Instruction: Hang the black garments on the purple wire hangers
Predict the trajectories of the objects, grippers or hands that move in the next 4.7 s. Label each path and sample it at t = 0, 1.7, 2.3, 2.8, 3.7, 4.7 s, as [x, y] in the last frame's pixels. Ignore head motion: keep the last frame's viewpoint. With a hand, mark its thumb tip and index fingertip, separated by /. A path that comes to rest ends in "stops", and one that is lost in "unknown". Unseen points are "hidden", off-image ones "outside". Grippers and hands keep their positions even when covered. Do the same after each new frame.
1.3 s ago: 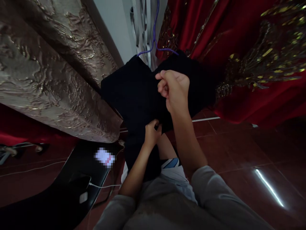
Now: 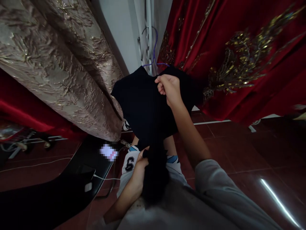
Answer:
black dress: [151, 115] [148, 117] [151, 122] [150, 136] [155, 150] [146, 131]
left hand: [148, 160]/[153, 146] [106, 75]/[109, 82] [125, 110]/[127, 109] [135, 112]/[135, 113] [164, 119]/[164, 120] unknown
right hand: [157, 75]/[155, 82] [150, 102]/[152, 107] [158, 116]/[157, 119] [160, 112]/[162, 118] [163, 110]/[162, 116] [146, 119]/[144, 110]

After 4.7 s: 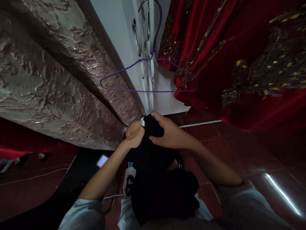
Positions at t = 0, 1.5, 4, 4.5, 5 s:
black dress: [152, 157] [146, 139] [155, 116] [166, 108] [145, 169]
purple wire hanger: [153, 61] [153, 61] [153, 56] outside [127, 131]
right hand: [151, 137]/[147, 125] [160, 98]/[158, 98] unknown

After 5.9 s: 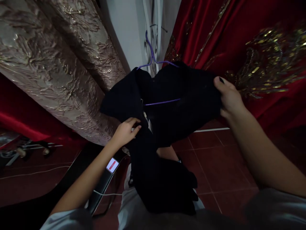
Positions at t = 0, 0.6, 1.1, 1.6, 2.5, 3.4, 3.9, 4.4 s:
black dress: [155, 121] [155, 118] [156, 119] [154, 120] [155, 120] [154, 115] stops
purple wire hanger: [153, 62] [149, 66] stops
left hand: [141, 126]/[140, 122] [150, 112]/[150, 114] [143, 121]/[146, 126] [143, 122]/[144, 123] [152, 125]/[148, 128] [150, 120]/[148, 121] [157, 133]/[157, 129] [158, 130]/[158, 132]
right hand: [213, 77]/[204, 79] [163, 116]/[164, 117] [153, 135]/[154, 136] [149, 139]/[158, 123] [168, 122]/[170, 115] [155, 130]/[153, 130] [160, 130]/[160, 134] [159, 122]/[167, 120]

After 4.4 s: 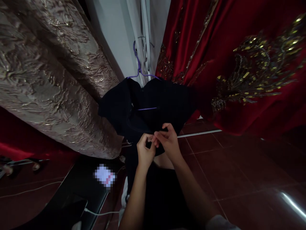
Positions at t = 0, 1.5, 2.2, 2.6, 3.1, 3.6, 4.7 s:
black dress: [149, 123] [146, 135] [147, 155] [146, 153] [146, 147] [146, 142] [146, 142]
right hand: [155, 131]/[163, 128] [149, 121]/[149, 122] [159, 134]/[161, 128] [155, 124]/[155, 125] [153, 105]/[156, 110] [173, 99]/[182, 106] [170, 99]/[181, 107]

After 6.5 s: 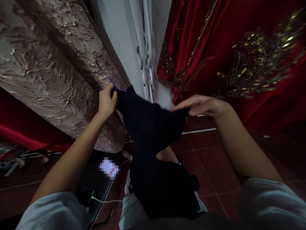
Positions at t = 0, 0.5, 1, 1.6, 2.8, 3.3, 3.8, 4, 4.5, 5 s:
black dress: [151, 131] [137, 152] [147, 113] [147, 123] [149, 119] [148, 120] [143, 117] [145, 110] [148, 128] [149, 130]
purple wire hanger: [114, 87] [128, 114] [154, 56] [153, 75] stops
left hand: [117, 90]/[119, 90] [152, 108]/[152, 104] [117, 111]/[124, 107] [133, 127]/[130, 125] [154, 134]/[153, 130] [153, 133]/[153, 130] [158, 134]/[160, 134] [159, 124]/[160, 119] [154, 81]/[149, 84] [130, 108]/[130, 111]
right hand: [188, 112]/[173, 109] [153, 119]/[148, 101] [184, 87]/[187, 63] [155, 125]/[159, 125] [155, 133]/[153, 133] [155, 132]/[154, 135] [153, 82]/[158, 86] [153, 76]/[160, 83] [154, 94]/[158, 99] [156, 110]/[159, 114]

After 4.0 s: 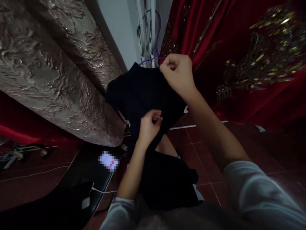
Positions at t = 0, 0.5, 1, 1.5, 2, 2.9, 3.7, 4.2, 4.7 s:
black dress: [146, 102] [149, 121] [149, 124] [149, 141] [152, 131] [146, 126] [156, 110] [160, 100] [138, 141]
purple wire hanger: [155, 56] [155, 56] [155, 56] [155, 56] [155, 56] [155, 56] [155, 55] [175, 21] [127, 118]
left hand: [160, 118]/[162, 113] [157, 68]/[152, 72] [129, 100]/[129, 104] [165, 101]/[166, 104] unknown
right hand: [156, 63]/[164, 71] [156, 84]/[160, 90] [157, 103]/[160, 106] [159, 121]/[162, 112] [160, 93]/[164, 91] [166, 96]/[168, 100] unknown

